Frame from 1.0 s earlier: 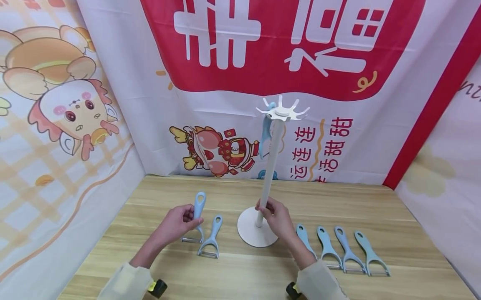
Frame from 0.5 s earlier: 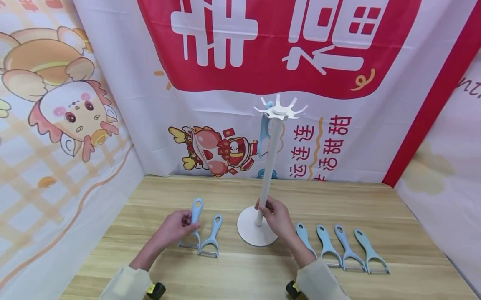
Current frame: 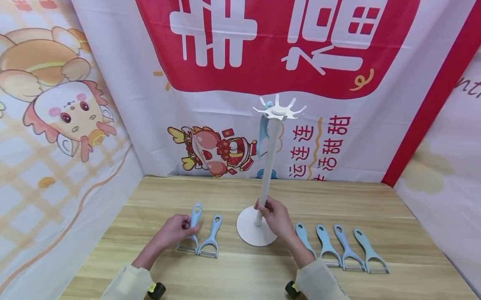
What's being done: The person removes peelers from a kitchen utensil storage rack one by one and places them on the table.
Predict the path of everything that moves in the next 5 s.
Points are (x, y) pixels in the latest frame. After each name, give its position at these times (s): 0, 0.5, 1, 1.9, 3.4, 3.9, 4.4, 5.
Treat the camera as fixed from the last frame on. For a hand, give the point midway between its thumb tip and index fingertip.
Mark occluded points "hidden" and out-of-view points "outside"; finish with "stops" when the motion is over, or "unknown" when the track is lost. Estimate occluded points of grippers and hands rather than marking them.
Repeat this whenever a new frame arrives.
blue Y-shaped peeler: (192, 227) (191, 231) (190, 233) stops
left hand: (192, 229) (191, 232) (190, 233) (189, 225) (241, 162) (255, 139) (263, 129) (261, 124)

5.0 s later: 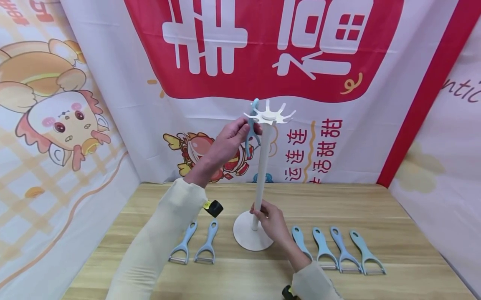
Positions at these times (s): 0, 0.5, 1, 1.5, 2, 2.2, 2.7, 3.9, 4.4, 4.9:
light turquoise Y-shaped peeler: (251, 128) (243, 129) (238, 139) (228, 152) (217, 169) (214, 176) (203, 192) (175, 226) (166, 233) (163, 236)
left hand: (253, 128) (243, 126) (236, 138) (227, 151) (216, 171) (213, 177) (203, 193) (175, 225) (168, 232) (164, 236)

